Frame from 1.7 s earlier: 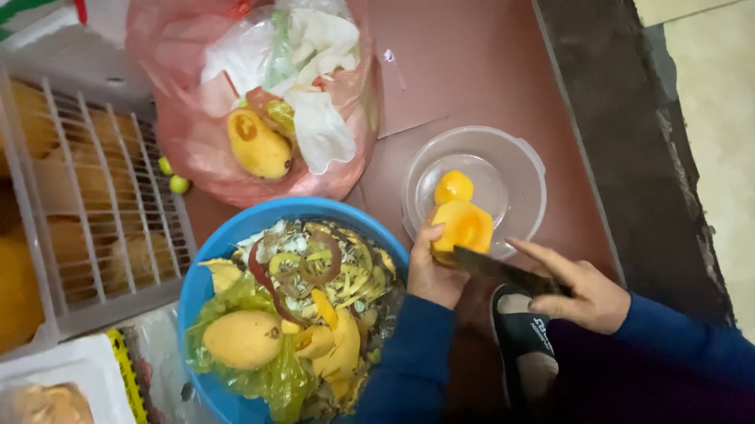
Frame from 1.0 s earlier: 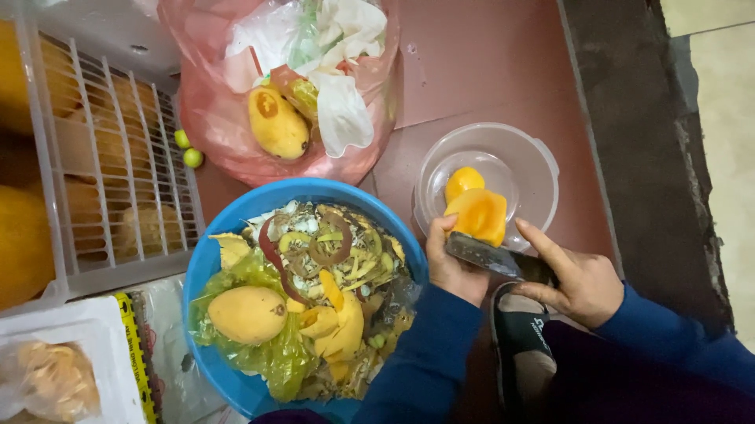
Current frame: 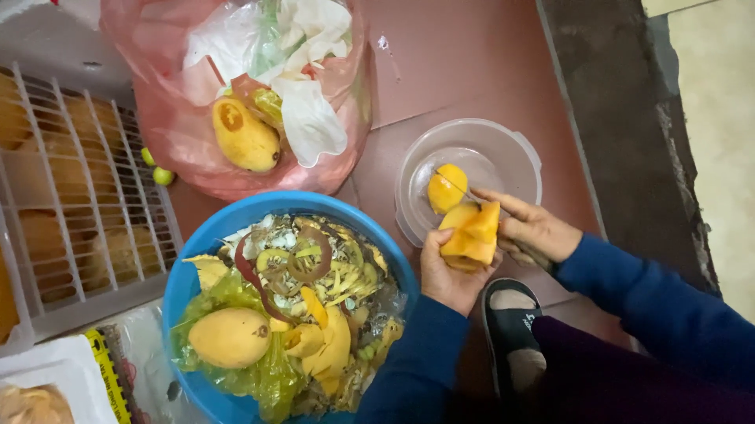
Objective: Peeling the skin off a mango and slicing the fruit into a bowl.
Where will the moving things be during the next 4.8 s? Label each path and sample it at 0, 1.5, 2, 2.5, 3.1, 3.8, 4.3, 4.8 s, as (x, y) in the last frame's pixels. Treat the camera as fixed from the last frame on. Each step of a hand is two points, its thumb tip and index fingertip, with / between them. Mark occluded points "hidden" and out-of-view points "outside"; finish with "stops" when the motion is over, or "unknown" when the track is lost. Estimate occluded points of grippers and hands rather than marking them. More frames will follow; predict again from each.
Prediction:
peeled mango: (465, 236) (446, 216) (448, 217) (449, 226) (454, 232) (455, 238) (466, 241) (461, 244)
dark-bladed knife: (486, 208) (465, 272) (464, 263) (466, 278) (459, 267) (462, 261) (463, 253) (464, 250)
left hand: (449, 224)/(463, 216) (426, 219)/(426, 187) (422, 216)/(425, 196) (414, 210)/(424, 180) (414, 208)/(426, 186) (421, 210)/(435, 191) (424, 207)/(440, 192) (430, 212)/(441, 192)
right hand: (499, 218)/(482, 187) (492, 307)/(476, 212) (486, 291)/(477, 200) (492, 307)/(476, 216) (480, 297)/(466, 211) (479, 299)/(459, 215) (477, 295)/(458, 214) (478, 293)/(458, 213)

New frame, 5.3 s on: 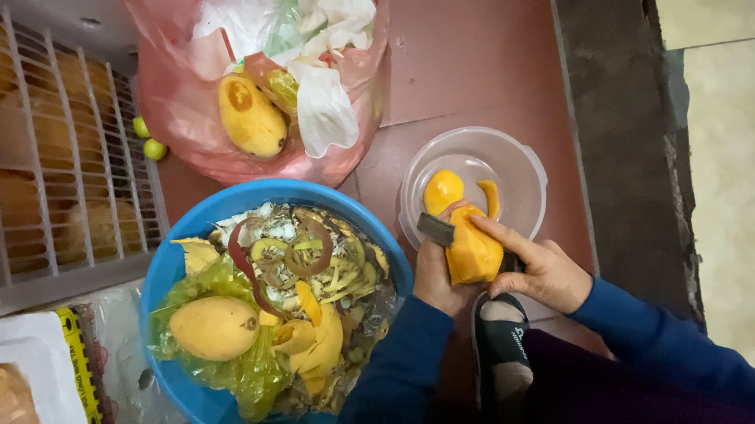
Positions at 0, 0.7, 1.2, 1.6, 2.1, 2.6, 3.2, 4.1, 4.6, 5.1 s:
peeled mango: (474, 247) (472, 251) (462, 248) (452, 241) (441, 234) (441, 234) (460, 243) (473, 241) (470, 243) (466, 246)
dark-bladed knife: (474, 247) (477, 249) (494, 246) (513, 245) (487, 285) (489, 278) (480, 265) (487, 256) stops
left hand: (443, 209)/(461, 197) (442, 206)/(457, 206) (430, 215)/(438, 206) (426, 215)/(436, 205) (412, 209)/(420, 191) (407, 206)/(419, 188) (431, 215)/(444, 198) (451, 222)/(453, 206) (442, 216)/(450, 203) (437, 215)/(455, 212)
right hand: (477, 294)/(468, 212) (484, 295)/(478, 210) (502, 281)/(495, 216) (531, 242)/(514, 233) (506, 311)/(493, 243) (502, 308)/(494, 241) (492, 292)/(489, 223) (497, 288)/(502, 216) stops

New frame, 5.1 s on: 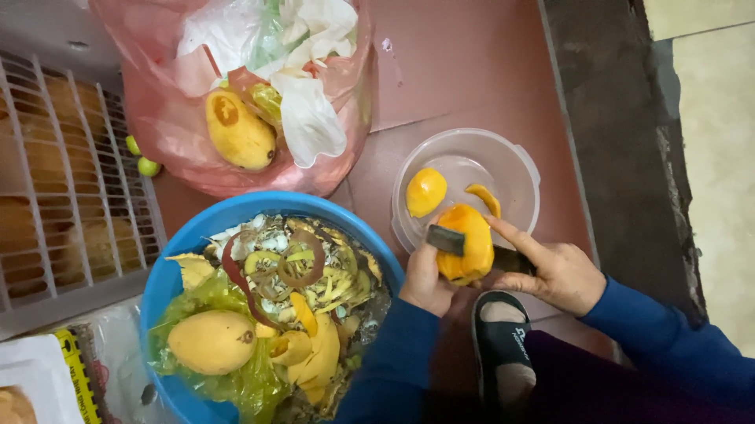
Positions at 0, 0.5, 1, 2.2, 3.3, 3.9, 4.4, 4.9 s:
peeled mango: (464, 244) (465, 244) (468, 244) (472, 254) (460, 211) (439, 214) (457, 223) (473, 245)
dark-bladed knife: (484, 252) (493, 247) (491, 242) (509, 231) (492, 271) (487, 268) (476, 259) (481, 256)
left hand: (433, 214)/(451, 210) (450, 232)/(449, 208) (456, 234)/(455, 213) (463, 236)/(461, 221) (429, 221)/(435, 167) (404, 191)/(435, 184) (424, 208)/(439, 189) (435, 203)/(447, 187)
right hand: (498, 286)/(494, 216) (499, 283)/(491, 215) (497, 278)/(491, 213) (525, 232)/(509, 219) (510, 310)/(504, 222) (505, 308)/(495, 217) (494, 295)/(487, 210) (495, 297)/(481, 207)

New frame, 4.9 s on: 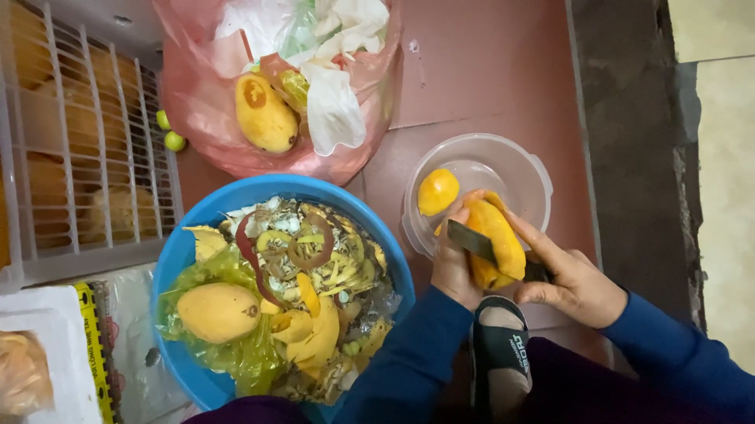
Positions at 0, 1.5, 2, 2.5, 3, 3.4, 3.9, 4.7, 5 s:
peeled mango: (492, 243) (494, 247) (486, 258) (474, 277) (463, 229) (466, 223) (453, 229) (461, 238) (467, 240)
dark-bladed knife: (499, 254) (499, 232) (487, 225) (490, 240) (478, 289) (490, 298) (492, 288) (476, 278) (477, 275)
left hand: (459, 198)/(472, 184) (492, 246)/(493, 238) (476, 255)/(483, 224) (464, 274)/(469, 242) (447, 235)/(450, 186) (431, 193)/(458, 183) (424, 194)/(461, 190) (435, 207)/(454, 195) (443, 211)/(458, 202)
right hand: (509, 296)/(503, 207) (509, 272)/(499, 195) (502, 261)/(485, 207) (505, 236)/(498, 227) (499, 329)/(489, 236) (513, 335)/(504, 231) (510, 328)/(501, 226) (495, 307)/(489, 217) (494, 307)/(486, 214)

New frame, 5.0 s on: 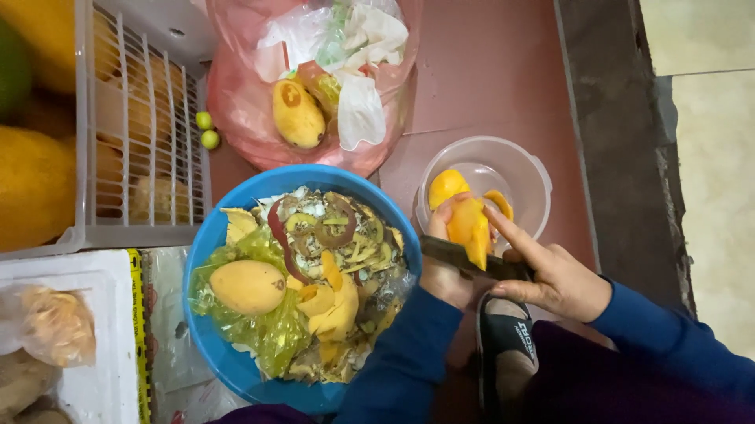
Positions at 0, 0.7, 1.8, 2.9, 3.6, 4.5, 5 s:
peeled mango: (470, 230) (476, 243) (482, 253) (483, 250) (482, 249) (495, 257) (499, 270)
dark-bladed knife: (479, 260) (477, 255) (484, 248) (490, 243) (494, 237) (497, 232) (503, 240)
left hand: (448, 203)/(462, 196) (444, 201)/(466, 195) (459, 201)/(484, 204) (457, 232)/(478, 233) (463, 251)/(479, 220) (489, 244)/(501, 232) (499, 262)/(501, 253)
right hand: (494, 290)/(487, 205) (489, 290)/(483, 208) (500, 284)/(487, 208) (499, 284)/(498, 210) (510, 282)/(505, 207) (513, 261)/(500, 226) (511, 255)/(511, 244)

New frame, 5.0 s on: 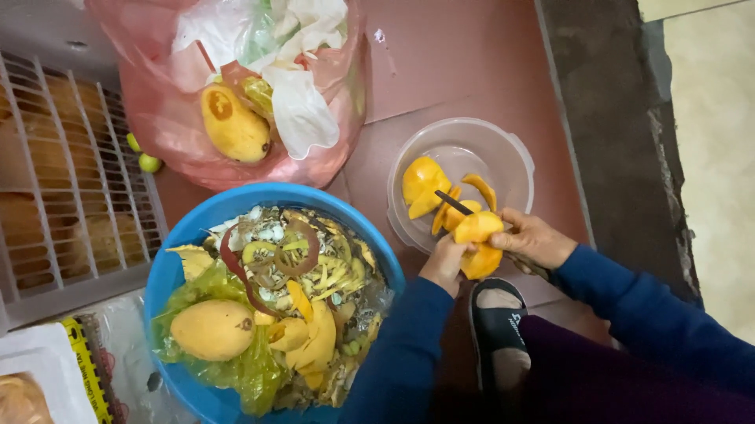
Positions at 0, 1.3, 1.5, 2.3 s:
peeled mango: (479, 252) (437, 213) (437, 212) (452, 224)
dark-bladed knife: (479, 219) (482, 252) (477, 250) (461, 223)
left hand: (477, 244)/(479, 233) (421, 211)/(419, 186) (420, 211)/(419, 186) (428, 223)/(438, 208)
right hand: (489, 235)/(489, 221) (490, 280)/(487, 220) (486, 275)/(486, 216) (476, 247)/(478, 191)

